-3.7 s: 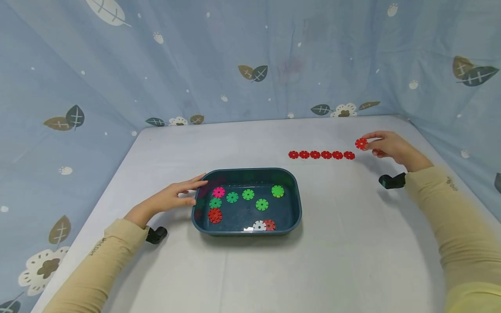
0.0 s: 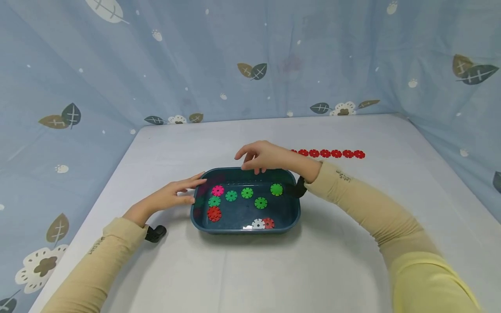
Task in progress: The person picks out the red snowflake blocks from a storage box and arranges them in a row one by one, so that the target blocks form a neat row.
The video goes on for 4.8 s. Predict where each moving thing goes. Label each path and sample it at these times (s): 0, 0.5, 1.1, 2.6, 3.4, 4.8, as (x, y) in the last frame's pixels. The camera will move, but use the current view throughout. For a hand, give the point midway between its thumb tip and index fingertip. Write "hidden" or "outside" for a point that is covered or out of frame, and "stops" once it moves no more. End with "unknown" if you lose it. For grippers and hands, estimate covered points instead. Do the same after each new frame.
red snowflake block: (214, 213) (214, 213) (213, 214) (240, 173) (283, 154) (362, 142)
right hand: (236, 165) (214, 195) (208, 218) (236, 174) (281, 152) (363, 139)

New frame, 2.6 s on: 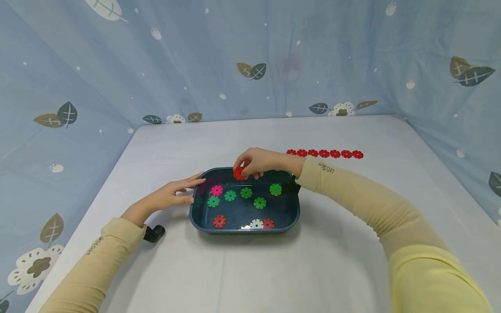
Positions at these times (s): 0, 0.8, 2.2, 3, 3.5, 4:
red snowflake block: (240, 173) (283, 154) (361, 143) (371, 150) (370, 154) (369, 155)
right hand: (235, 174) (280, 152) (362, 139) (374, 148) (373, 152) (372, 154)

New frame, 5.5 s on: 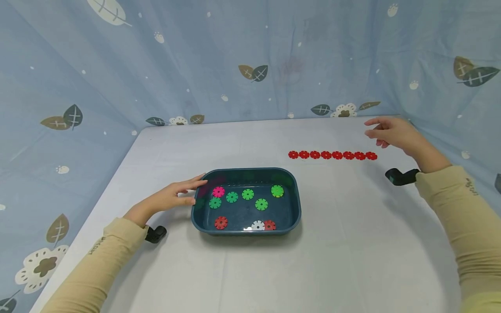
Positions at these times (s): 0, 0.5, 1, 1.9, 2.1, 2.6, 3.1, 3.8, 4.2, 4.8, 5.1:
red snowflake block: (221, 223) (221, 223) (221, 223) (221, 223) (221, 223) (219, 224) (225, 216) (228, 209) (233, 201) (263, 173) (282, 162)
right hand: (365, 128) (329, 130) (283, 145) (221, 206) (216, 215) (213, 226) (220, 219) (223, 212) (228, 203) (260, 173) (280, 162)

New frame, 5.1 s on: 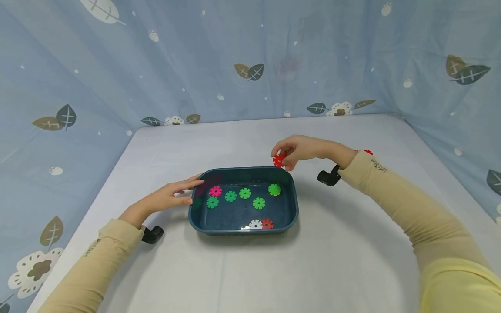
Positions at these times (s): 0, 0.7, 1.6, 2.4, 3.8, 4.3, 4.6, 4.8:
red snowflake block: (279, 161) (322, 142) (368, 137) (381, 139) hidden hidden hidden (378, 153)
right hand: (277, 161) (320, 141) (369, 135) (381, 136) unknown

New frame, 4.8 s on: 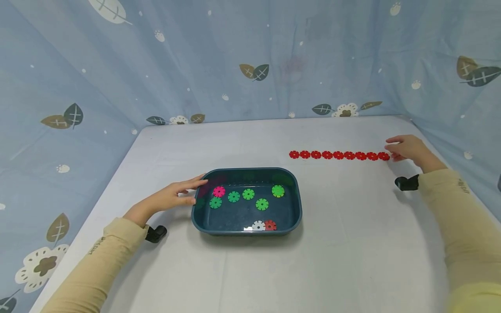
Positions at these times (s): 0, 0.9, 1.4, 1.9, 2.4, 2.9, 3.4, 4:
red snowflake block: (270, 225) (270, 225) (270, 225) (270, 225) (270, 225) (271, 226) (262, 214) (259, 209)

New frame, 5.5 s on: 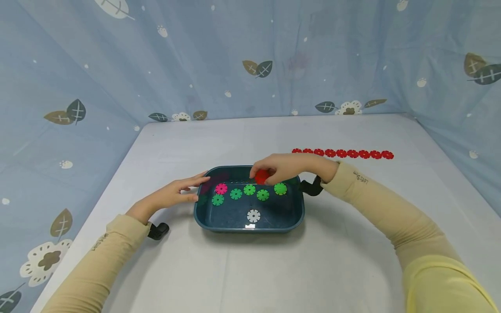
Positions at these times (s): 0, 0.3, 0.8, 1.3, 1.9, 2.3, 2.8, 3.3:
red snowflake block: (261, 177) (275, 169) (306, 158) (351, 151) (403, 134) (420, 134) (416, 140) hidden
right hand: (258, 183) (271, 175) (301, 161) (346, 152) (399, 133) (415, 130) (413, 135) unknown

